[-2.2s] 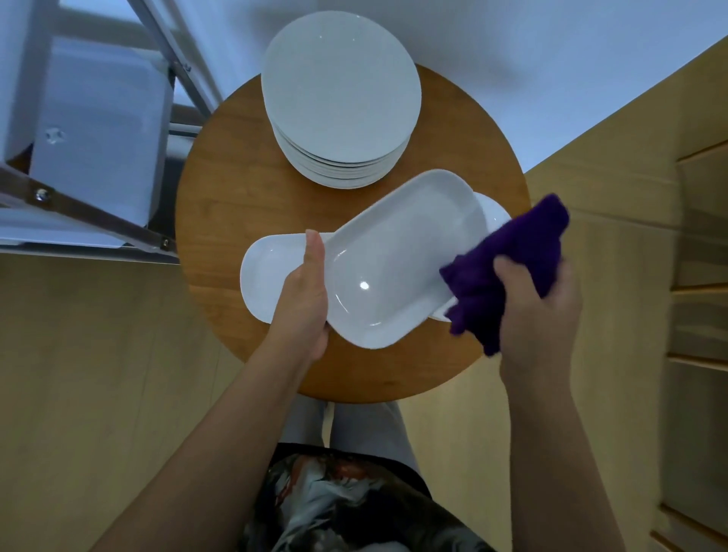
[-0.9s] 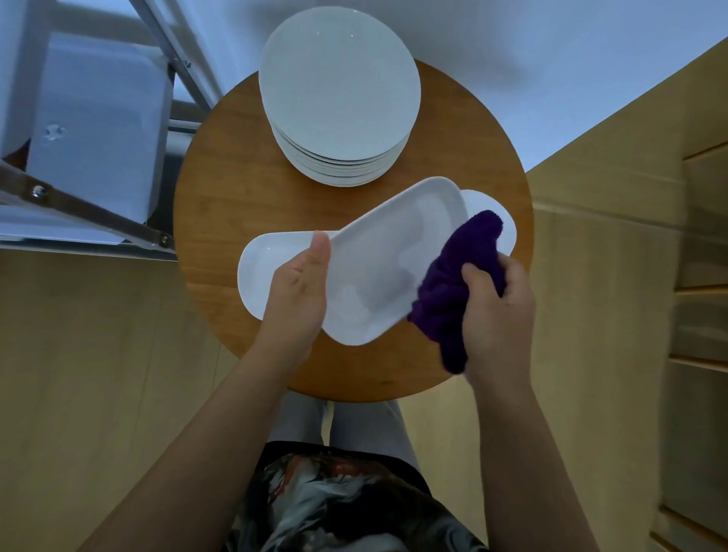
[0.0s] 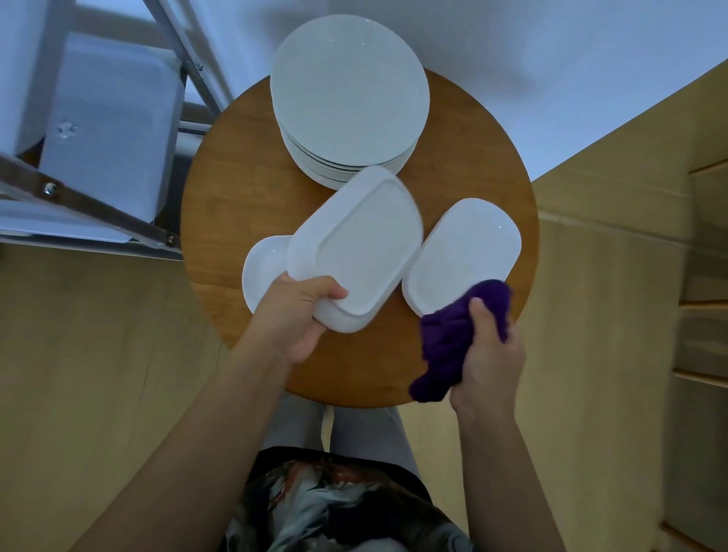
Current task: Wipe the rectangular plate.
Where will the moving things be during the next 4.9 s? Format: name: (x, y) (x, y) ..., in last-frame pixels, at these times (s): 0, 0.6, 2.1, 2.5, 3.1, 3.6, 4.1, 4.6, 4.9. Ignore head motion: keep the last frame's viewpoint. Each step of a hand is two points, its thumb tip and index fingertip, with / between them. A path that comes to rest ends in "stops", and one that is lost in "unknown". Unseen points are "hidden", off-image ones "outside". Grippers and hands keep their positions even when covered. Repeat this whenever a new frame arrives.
purple cloth: (455, 333) (387, 267) (360, 290) (405, 221) (338, 299) (413, 306) (417, 344) (391, 334) (392, 333)
white rectangular plate: (355, 249) (374, 313) (321, 240) (345, 264) (298, 252) (338, 237) (331, 277) (310, 278) (318, 279)
left hand: (347, 288)/(337, 249) (366, 343)/(385, 312) (319, 235)/(325, 215) (333, 246)/(350, 244) (265, 232)/(300, 229) (335, 274)/(337, 288) (291, 285)/(264, 251) (241, 276)/(248, 272) (247, 281)/(234, 261)
right hand: (470, 297)/(477, 298) (365, 256)/(393, 210) (343, 288)/(370, 245) (396, 190)/(427, 150) (324, 315)/(332, 287) (439, 228)/(410, 254) (386, 266)/(379, 275) (371, 275)/(386, 296) (374, 278)/(387, 297)

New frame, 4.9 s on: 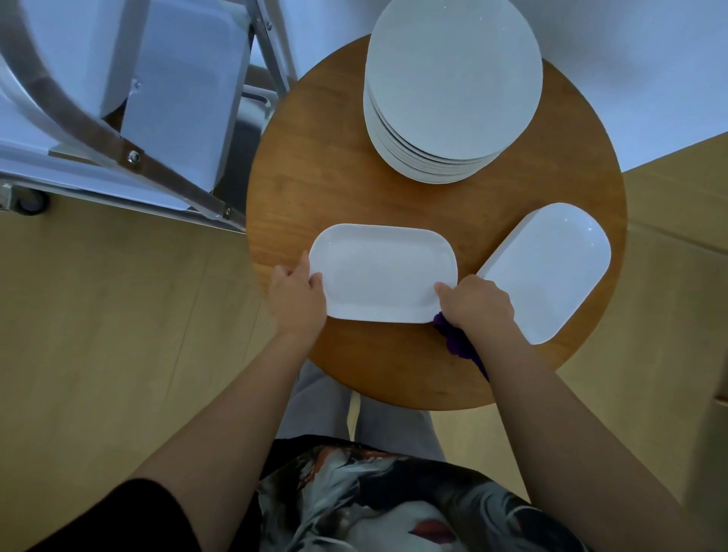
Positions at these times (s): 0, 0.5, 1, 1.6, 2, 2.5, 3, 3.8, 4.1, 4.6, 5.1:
purple cloth: (457, 340) (486, 343) (599, 324) (591, 309) (588, 300) (568, 223) (487, 311) (476, 262) (408, 327) (550, 342) (567, 349)
white rectangular plate: (546, 271) (546, 271) (556, 273) (575, 269) (581, 268) (581, 278) (556, 262) (471, 308) (462, 292) (515, 284) (493, 306)
left hand: (311, 268)/(298, 245) (424, 285)/(412, 259) (481, 289)/(467, 299) (483, 287)/(483, 301) (512, 252)/(507, 256) (474, 233)/(495, 251) (435, 221)/(459, 245) (399, 239)/(417, 281) (383, 223)/(403, 262) (401, 194)/(427, 239) (425, 320)/(432, 257)
right hand: (442, 279)/(456, 302) (479, 279)/(477, 304) (619, 272)/(617, 299) (623, 261)/(607, 272) (610, 261)/(619, 255) (537, 225)/(601, 181) (475, 344)/(477, 284) (452, 272)/(478, 218) (385, 375)/(388, 304) (518, 313)/(551, 266) (571, 326)/(595, 306)

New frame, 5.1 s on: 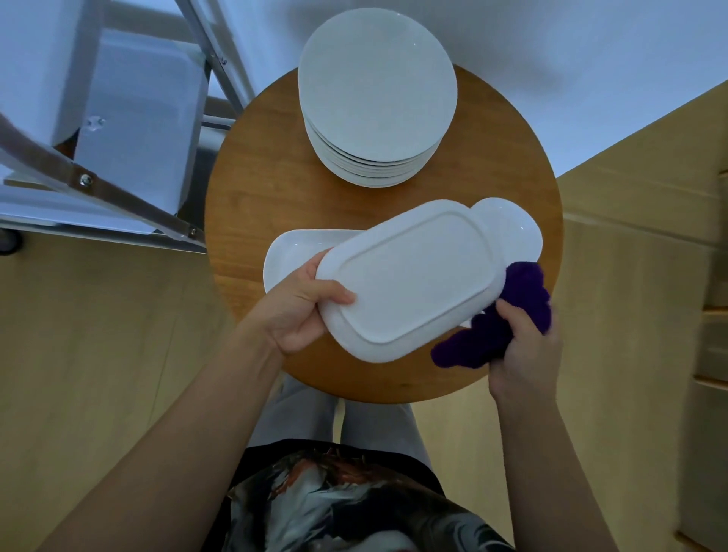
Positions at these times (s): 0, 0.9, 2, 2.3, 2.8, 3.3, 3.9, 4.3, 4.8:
purple cloth: (497, 321) (434, 274) (455, 241) (408, 261) (421, 235) (420, 305) (457, 342) (439, 345) (411, 325)
white rectangular plate: (409, 280) (382, 337) (400, 283) (401, 256) (401, 317) (366, 256) (400, 297) (368, 286) (341, 265)
left hand: (359, 302)/(369, 248) (350, 340)/(389, 292) (372, 246)/(388, 247) (367, 238)/(387, 250) (386, 280)/(407, 284) (339, 232)/(357, 232) (407, 339)/(409, 314) (320, 294)/(292, 262) (275, 275)/(272, 280)
right hand: (496, 298)/(517, 279) (427, 271)/(434, 243) (435, 262)/(454, 214) (361, 312)/(384, 261) (409, 225)/(432, 191) (410, 293)/(450, 274) (464, 269)/(457, 278) (433, 294)/(429, 290) (408, 283)/(410, 294)

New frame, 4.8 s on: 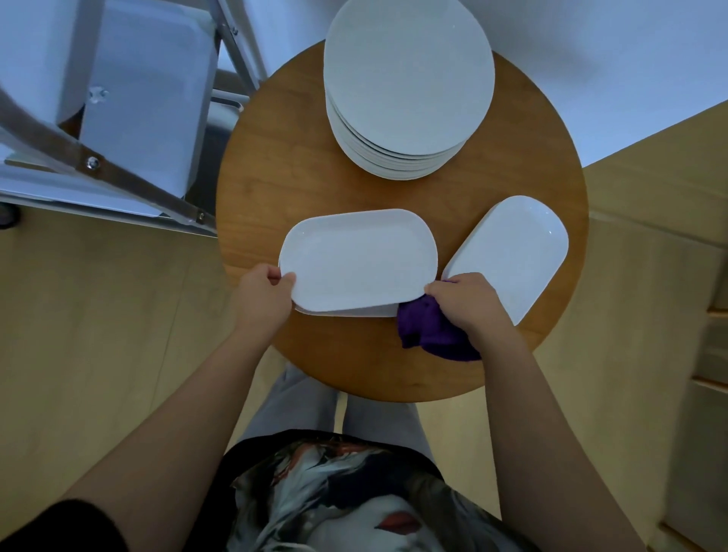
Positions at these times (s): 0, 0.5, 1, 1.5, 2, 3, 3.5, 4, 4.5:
purple cloth: (431, 328) (426, 315) (489, 320) (540, 302) (553, 291) (490, 253) (432, 261) (496, 273) (462, 304)
white rectangular plate: (358, 261) (353, 270) (334, 265) stops
white rectangular plate: (508, 257) (508, 257) (508, 257) (506, 262) (513, 259) (516, 251) (495, 266) (448, 282) (452, 246)
left hand: (290, 270)/(287, 275) (287, 277)/(273, 265) (445, 293)/(435, 299) (455, 294)/(438, 301) (454, 283)/(460, 292) (427, 214)/(459, 239) (411, 231)/(424, 233) (364, 234)/(388, 251) (365, 238)/(387, 246)
right hand: (430, 285)/(431, 296) (435, 274)/(433, 285) (501, 295)/(502, 290) (554, 278)/(560, 276) (565, 267)/(568, 262) (482, 266)/(506, 210) (426, 239)/(426, 197) (498, 229)/(528, 199) (459, 275)/(502, 270)

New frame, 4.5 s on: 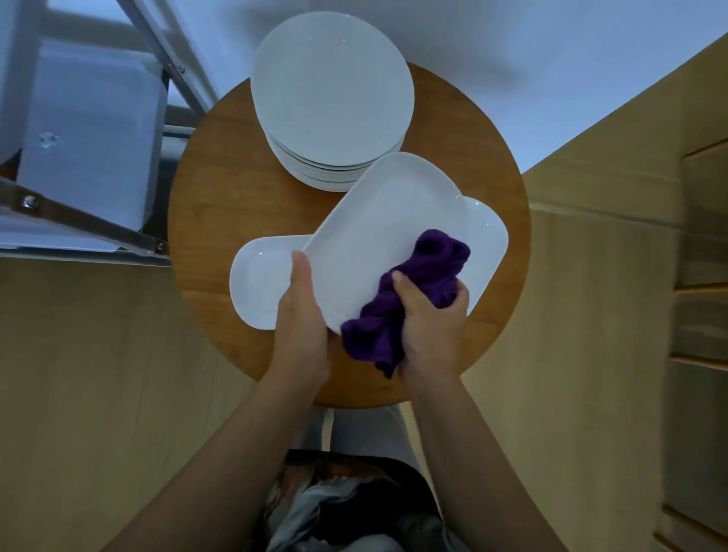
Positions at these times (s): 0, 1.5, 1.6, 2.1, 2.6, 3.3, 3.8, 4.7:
purple cloth: (402, 299) (439, 316) (428, 311) (417, 321) (453, 339) (316, 272) (417, 266) (413, 304)
white rectangular plate: (384, 245) (380, 269) (390, 266) (378, 276) (353, 283) (365, 278) (354, 270) (355, 251)
left hand: (295, 244)/(322, 251) (298, 221)/(306, 235) (308, 238)/(320, 248) (326, 277)/(313, 221) (288, 276)/(311, 238) (300, 263)/(330, 257) (260, 237)/(303, 231) (385, 318)/(401, 258)
right hand: (393, 271)/(437, 262) (435, 288)/(462, 287) (423, 283)/(448, 283) (384, 300)/(372, 309) (450, 316)/(432, 294) (292, 256)/(316, 221) (418, 240)/(442, 226) (387, 281)/(407, 258)

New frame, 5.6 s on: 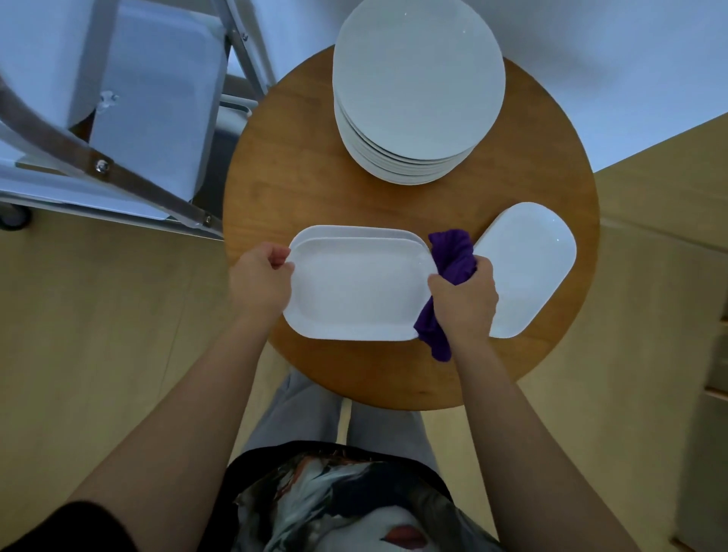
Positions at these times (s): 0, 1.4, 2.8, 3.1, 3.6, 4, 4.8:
purple cloth: (447, 285) (563, 287) (476, 257) (516, 261) (465, 343) (546, 333) (669, 316)
white rectangular plate: (362, 287) (345, 274) stops
white rectangular plate: (524, 267) (568, 258) (623, 273) (594, 305) (610, 333) (636, 312) (641, 352)
left hand: (286, 258)/(285, 250) (452, 286)/(446, 305) (434, 245)/(463, 270) (408, 245)/(433, 262) (425, 259)/(455, 284) (483, 246)/(500, 268) (492, 338)/(481, 287)
right hand: (435, 272)/(466, 252) (545, 274)/(579, 258) (490, 235)/(506, 209) (527, 238)/(550, 208) (439, 369)/(471, 309) (496, 337)/(547, 299) (653, 317)/(685, 284)

